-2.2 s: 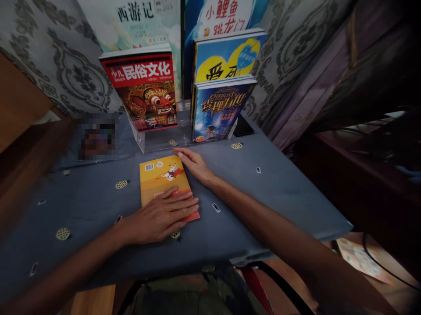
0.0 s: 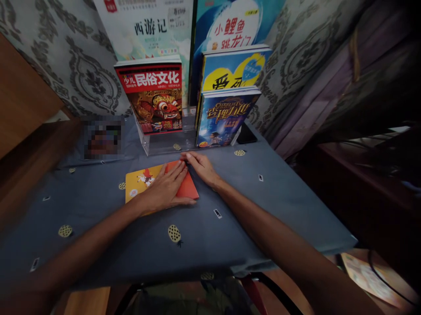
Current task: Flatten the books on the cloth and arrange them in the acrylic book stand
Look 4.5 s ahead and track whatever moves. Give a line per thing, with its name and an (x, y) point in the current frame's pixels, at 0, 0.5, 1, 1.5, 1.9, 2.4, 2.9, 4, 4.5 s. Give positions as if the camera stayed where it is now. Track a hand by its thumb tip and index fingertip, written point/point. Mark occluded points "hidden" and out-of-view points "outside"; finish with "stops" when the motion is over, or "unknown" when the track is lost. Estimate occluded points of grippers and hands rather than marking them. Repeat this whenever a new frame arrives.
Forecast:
orange and yellow paperback book: (162, 186) (160, 189) (152, 201) (157, 177) (150, 189) (159, 194) (159, 194) (158, 194) (157, 187)
left hand: (196, 205)/(191, 166) (190, 221)/(200, 199) (172, 230)/(174, 200) (139, 182)/(145, 181) (130, 154)/(137, 164) (144, 180)/(146, 169) (172, 175)/(177, 164) (179, 235)/(191, 215) (182, 220)/(185, 208)
right hand: (185, 153)/(177, 154) (183, 157)/(177, 160) (177, 164)/(183, 177) (184, 156)/(170, 172) (173, 169)/(171, 178) (183, 166)/(176, 164) (185, 161)/(179, 157) stops

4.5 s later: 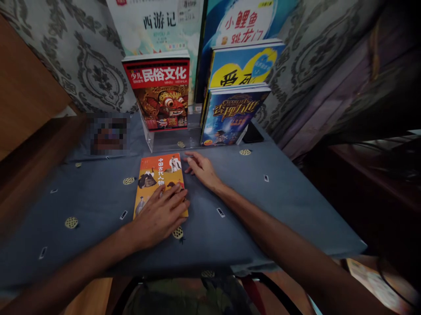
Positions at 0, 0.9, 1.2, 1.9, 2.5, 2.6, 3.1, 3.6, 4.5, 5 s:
left hand: (185, 217)/(188, 206) (180, 177)/(175, 174) (179, 175)/(174, 175) (178, 171)/(173, 174) (181, 177)/(174, 175) (181, 175)/(174, 170) (167, 218)/(180, 189) (173, 207)/(176, 192) (176, 206)/(179, 194) (172, 198)/(180, 191)
right hand: (186, 159)/(182, 154) (192, 156)/(185, 156) (193, 155)/(186, 154) (197, 152)/(189, 148) (185, 158)/(179, 155) (185, 158)/(178, 153) (182, 161)/(175, 156) (179, 164)/(172, 166) (174, 175)/(172, 184) (174, 176)/(174, 186)

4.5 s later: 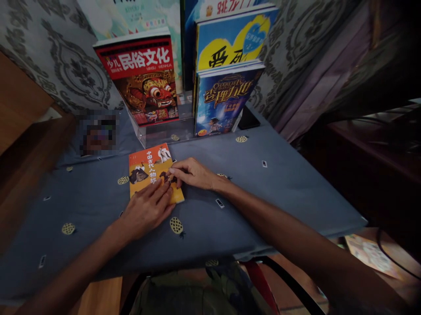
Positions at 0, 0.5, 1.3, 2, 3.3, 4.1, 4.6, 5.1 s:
orange and yellow paperback book: (155, 174) (154, 175) (154, 179) (153, 179) (143, 174) (163, 174) stops
left hand: (173, 202)/(175, 189) (168, 195)/(176, 187) (156, 162)/(161, 152) (132, 159)/(129, 152) (138, 174)/(123, 156) (149, 187)/(161, 174) (135, 179)/(151, 166) (160, 162)/(170, 154)
right hand: (168, 170)/(166, 180) (168, 172)/(170, 182) (168, 175)/(162, 169) (169, 176)/(161, 171) (169, 178)/(160, 163) (178, 172)/(162, 165) (180, 165)/(169, 163) (179, 164)/(170, 160)

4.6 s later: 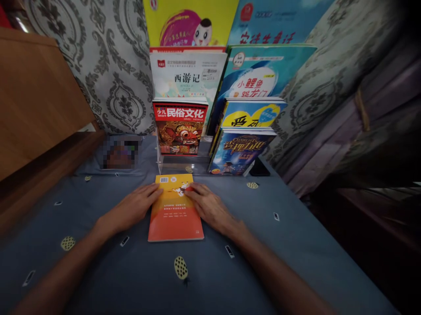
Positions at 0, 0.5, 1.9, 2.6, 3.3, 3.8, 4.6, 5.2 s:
left hand: (147, 202)/(165, 193) (173, 190)/(183, 184) (180, 202)/(194, 198) (186, 207)/(199, 201) (157, 221)/(171, 211) (190, 225)/(202, 217) (178, 239)/(193, 230) (178, 255)/(201, 249)
right hand: (193, 198)/(182, 193) (191, 197)/(183, 191) (201, 192)/(195, 175) (202, 191)/(197, 175) (201, 192)/(194, 178) (201, 193)/(192, 179) stops

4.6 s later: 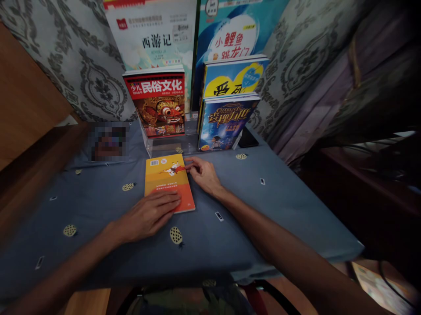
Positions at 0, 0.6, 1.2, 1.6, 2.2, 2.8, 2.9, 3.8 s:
orange and yellow paperback book: (168, 183) (168, 183) (167, 183) (166, 183) (168, 184) (170, 185) (170, 185) (174, 231)
left hand: (171, 212)/(185, 202) (172, 225)/(192, 217) (141, 230)/(156, 215) (141, 227)/(157, 215) (154, 174)/(155, 163) (154, 172)/(156, 162) (153, 172)/(156, 162) (152, 213)/(158, 193)
right hand: (191, 170)/(182, 161) (191, 169)/(182, 161) (142, 255)/(137, 214) (177, 239)/(168, 209) (179, 236)/(170, 211) (168, 172)/(167, 160) (169, 169)/(167, 157) (175, 208)/(171, 191)

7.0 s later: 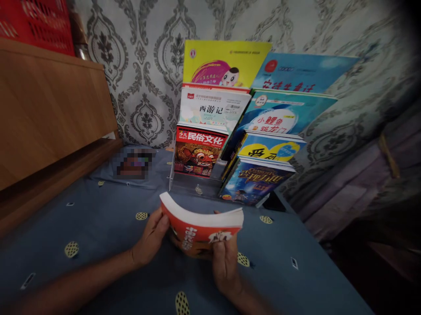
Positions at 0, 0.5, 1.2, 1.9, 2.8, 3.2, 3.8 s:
orange and yellow paperback book: (197, 232) (198, 216) (199, 150) (198, 166) (196, 171) stops
left hand: (168, 213)/(179, 212) (179, 212)/(186, 201) (180, 157)/(179, 146) (178, 167)/(178, 160) (177, 167)/(177, 167) (174, 164)/(176, 164) (174, 164)/(174, 159)
right hand: (213, 238)/(214, 215) (220, 221)/(212, 216) (221, 155)/(217, 146) (214, 170)/(211, 169) (214, 174)/(212, 173) (211, 178)/(210, 178) (211, 178)/(211, 175)

